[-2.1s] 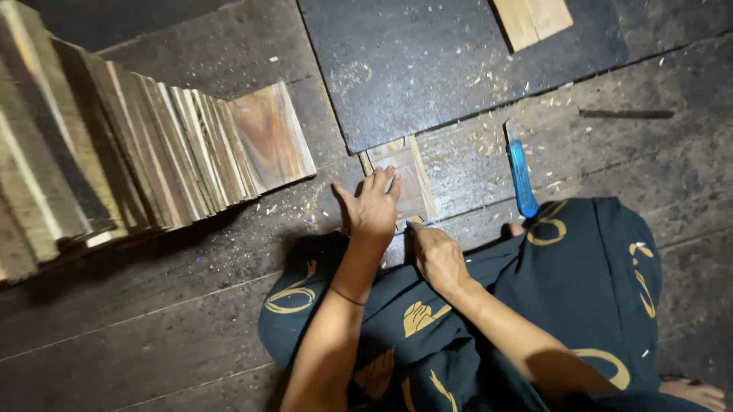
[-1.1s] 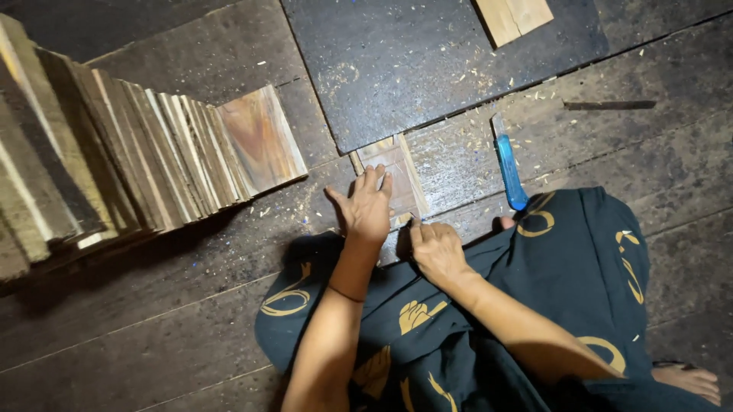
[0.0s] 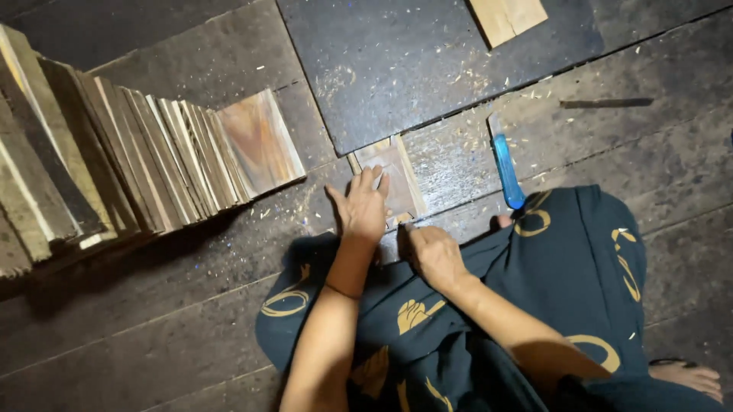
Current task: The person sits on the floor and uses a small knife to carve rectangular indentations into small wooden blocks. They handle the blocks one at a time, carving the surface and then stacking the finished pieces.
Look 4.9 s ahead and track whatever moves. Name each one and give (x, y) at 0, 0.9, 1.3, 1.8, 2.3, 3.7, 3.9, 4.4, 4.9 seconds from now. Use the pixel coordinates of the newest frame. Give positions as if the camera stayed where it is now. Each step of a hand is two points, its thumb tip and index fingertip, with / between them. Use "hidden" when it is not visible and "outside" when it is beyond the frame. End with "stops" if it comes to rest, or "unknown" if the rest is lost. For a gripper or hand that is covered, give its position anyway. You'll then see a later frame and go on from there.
thin brown notched template: (387, 182) (383, 180) (443, 163) (381, 189) (387, 191) (390, 180) (387, 180) (388, 179) (389, 185)
short blue pencil: (403, 227) (407, 165) (478, 153) (416, 170) (423, 195) (429, 171) (411, 154) (422, 203) (396, 222)
left hand: (385, 210)/(386, 177) (368, 234)/(357, 209) (367, 211)/(359, 192) (365, 208)/(357, 186) (374, 213)/(360, 180) (405, 217)/(386, 178) (398, 220)/(386, 180) (395, 215)/(385, 179) (377, 174)/(373, 178)
right hand: (415, 245)/(411, 243) (371, 212)/(398, 165) (433, 193)/(469, 153) (377, 214)/(407, 170) (412, 225)/(415, 200) (435, 179)/(433, 167) (413, 159)/(410, 149) (429, 211)/(424, 217) (408, 242)/(405, 223)

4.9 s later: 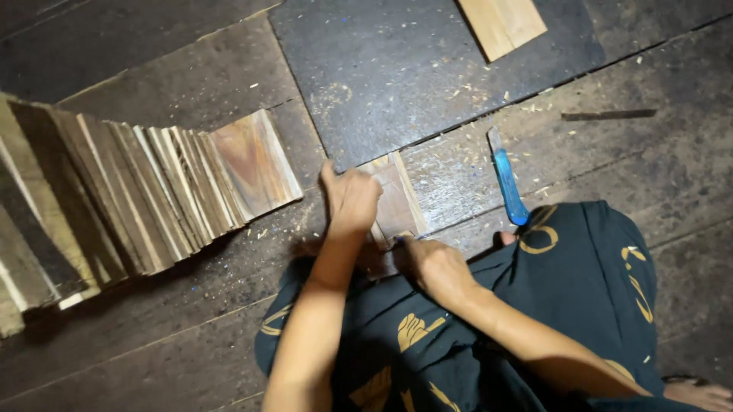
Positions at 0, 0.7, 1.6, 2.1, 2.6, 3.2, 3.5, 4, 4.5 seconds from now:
thin brown notched template: (391, 200) (395, 195) (394, 198) (444, 179) stops
small streaked wooden board: (392, 196) (398, 191) (379, 205) (384, 201) (393, 188) (251, 150) stops
short blue pencil: (397, 239) hidden (420, 177) (421, 177) (436, 159) (300, 155) (291, 152) outside (574, 10)
left hand: (378, 190)/(374, 193) (365, 184)/(385, 100) (374, 247)/(353, 217) (373, 222)/(355, 196) (359, 207)/(351, 194) (366, 208)/(355, 195) (373, 214)/(366, 206) (391, 215)/(378, 192) (378, 213)/(376, 194)
right hand: (410, 260)/(407, 240) (358, 200)/(361, 203) (390, 221)/(412, 177) (413, 207)/(419, 176) (420, 186)/(444, 156) (295, 211)/(297, 157) (296, 206)/(288, 157) (462, 64)/outside (494, 64)/(566, 9)

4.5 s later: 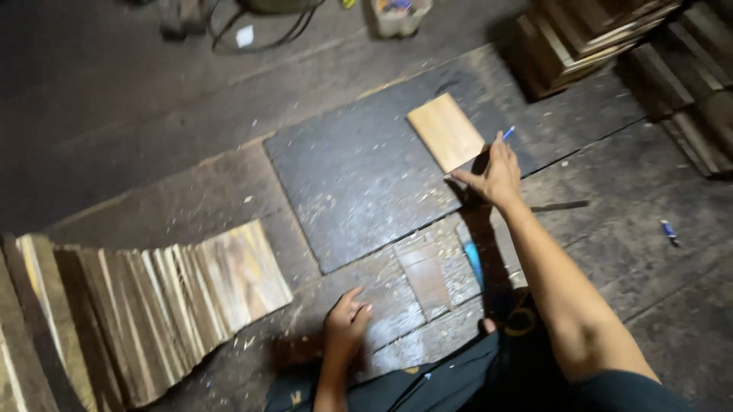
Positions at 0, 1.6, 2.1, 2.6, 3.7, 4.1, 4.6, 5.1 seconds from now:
short blue pencil: (507, 134) hidden hidden hidden hidden hidden (670, 147) (670, 147)
small stack of wooden boards: hidden outside outside outside outside outside outside (499, 63)
right hand: (454, 174)/(501, 133) outside outside outside outside outside outside (602, 76)/(547, 60)

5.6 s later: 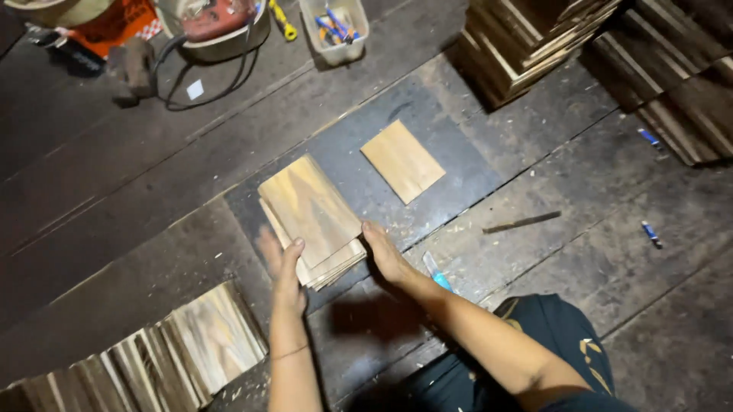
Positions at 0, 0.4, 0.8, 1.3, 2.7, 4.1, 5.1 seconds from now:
short blue pencil: (651, 233) (651, 233) (651, 233) (454, 368) outside outside outside
blue-handled knife: (439, 276) (439, 276) (439, 276) (439, 276) (457, 383) outside outside
left hand: (301, 244)/(267, 227) (339, 319)/(306, 308) (374, 349)/(332, 335) (407, 379)/(407, 352) outside outside outside
right hand: (366, 226)/(344, 228) (540, 243)/(537, 235) (649, 242)/(652, 239) (473, 341)/(470, 332) (459, 390)/(436, 353) outside outside

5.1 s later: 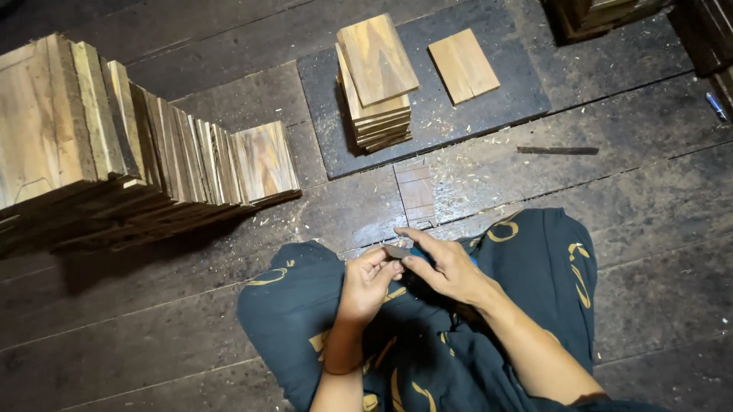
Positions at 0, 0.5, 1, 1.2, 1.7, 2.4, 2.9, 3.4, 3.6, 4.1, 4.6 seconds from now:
blue-handled knife: (433, 257) (435, 255) (442, 253) (449, 251) (434, 246) (471, 238) (425, 256) (429, 253) (448, 249) (417, 256) (421, 257)
left hand: (401, 264)/(403, 248) (405, 264)/(410, 257) (404, 267)/(410, 263) (404, 266)/(412, 263) (392, 265)/(391, 246) (394, 277)/(401, 266) (398, 262)/(399, 248) (401, 266)/(403, 260) (397, 278)/(397, 280) (392, 261)/(394, 250) (392, 260)/(400, 253)
right hand: (408, 261)/(398, 232) (407, 258)/(397, 236) (410, 261)/(398, 238) (414, 258)/(401, 237) (417, 251)/(408, 224) (444, 224)/(438, 210) (401, 259)/(394, 233) (398, 257)/(389, 235) (433, 239)/(418, 216) (399, 256)/(390, 224) (397, 257)/(387, 232)

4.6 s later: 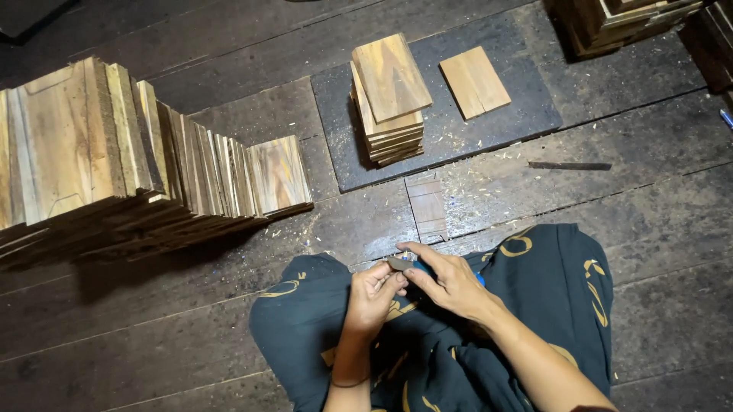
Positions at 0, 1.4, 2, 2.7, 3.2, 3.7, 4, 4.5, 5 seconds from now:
short blue pencil: (395, 271) (391, 275) (366, 269) (401, 263) (389, 296) (390, 270) (392, 265) (396, 282) (367, 271)
blue-handled knife: (434, 271) (432, 273) (504, 220) (436, 269) (517, 216) (431, 272) (429, 273) (437, 269) (499, 226)
left hand: (404, 273)/(412, 267) (404, 280)/(407, 271) (374, 287)/(373, 265) (404, 276)/(414, 272) (392, 294)/(403, 290) (405, 276)/(408, 267) (405, 279)/(407, 269) (411, 283)/(407, 280) (374, 293)/(371, 272)
right hand: (410, 271)/(400, 246) (407, 273)/(395, 249) (482, 217)/(473, 201) (414, 271)/(400, 249) (489, 210)/(481, 195) (406, 274)/(397, 249) (402, 273)/(392, 251) (407, 274)/(395, 255) (473, 226)/(464, 208)

